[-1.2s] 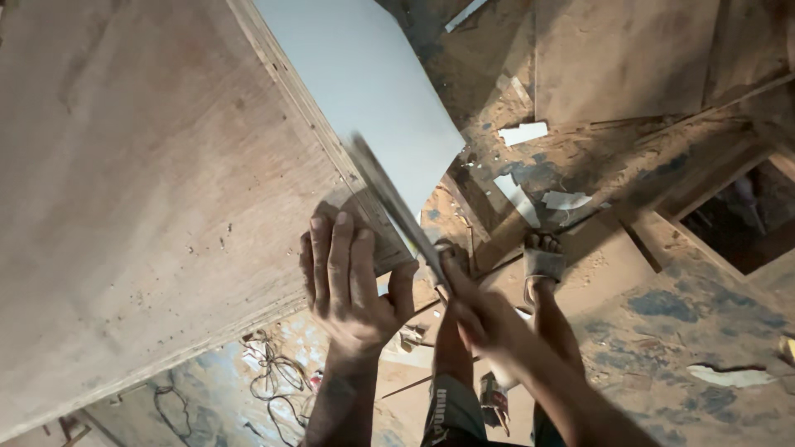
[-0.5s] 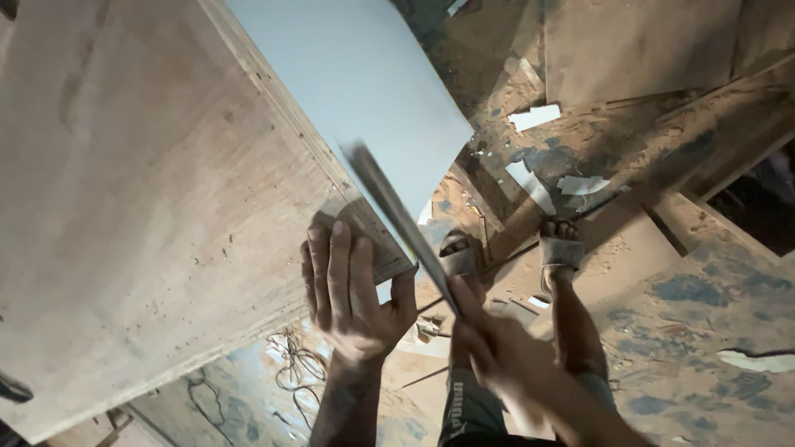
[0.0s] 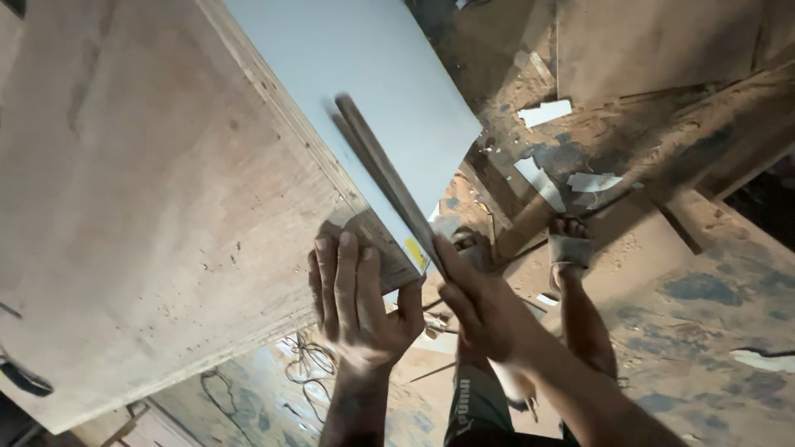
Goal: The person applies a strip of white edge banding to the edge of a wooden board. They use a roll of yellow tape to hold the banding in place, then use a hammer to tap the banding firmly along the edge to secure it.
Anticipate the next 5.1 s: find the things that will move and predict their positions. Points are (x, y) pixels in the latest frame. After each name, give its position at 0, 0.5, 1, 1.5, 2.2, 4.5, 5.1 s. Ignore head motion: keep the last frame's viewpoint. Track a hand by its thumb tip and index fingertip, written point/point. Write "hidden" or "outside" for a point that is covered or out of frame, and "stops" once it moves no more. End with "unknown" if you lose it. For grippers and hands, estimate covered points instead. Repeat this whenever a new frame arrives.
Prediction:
long metal file with pale handle: (427, 243) (475, 248) (694, 363) (632, 362) (768, 363) hidden (88, 344)
roll of yellow tape: hidden outside outside outside outside (27, 409) outside
left hand: (412, 269)/(368, 250) (410, 268)/(364, 248) (427, 260)/(410, 268) (428, 265)/(424, 268) (533, 420)/(521, 417) outside outside
right hand: (451, 305)/(450, 253) (503, 286)/(491, 257) (696, 388)/(702, 366) (645, 392)/(647, 362) (754, 429)/(784, 390) outside/(13, 406) outside

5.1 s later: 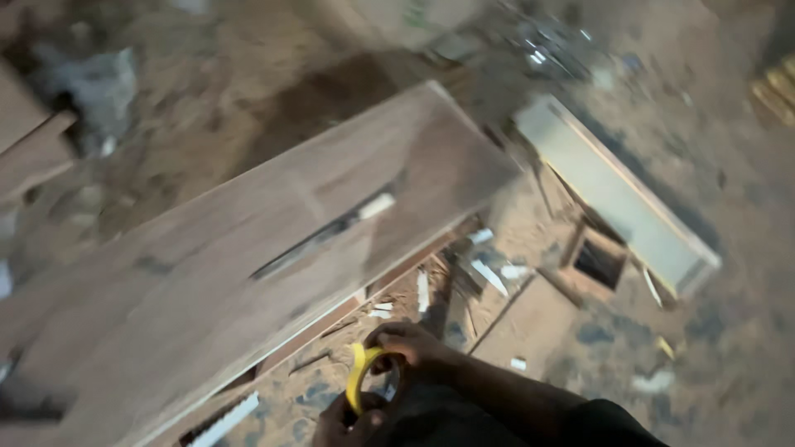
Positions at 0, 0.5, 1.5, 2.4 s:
roll of yellow tape: (370, 379) (550, 274) (526, 168) (514, 154)
left hand: (381, 413)/(377, 399) (573, 305)/(552, 296) (514, 188)/(484, 161) (518, 183)/(481, 161)
right hand: (381, 339)/(370, 344) (552, 291)/(543, 292) (538, 183)/(533, 177) (535, 177)/(521, 164)

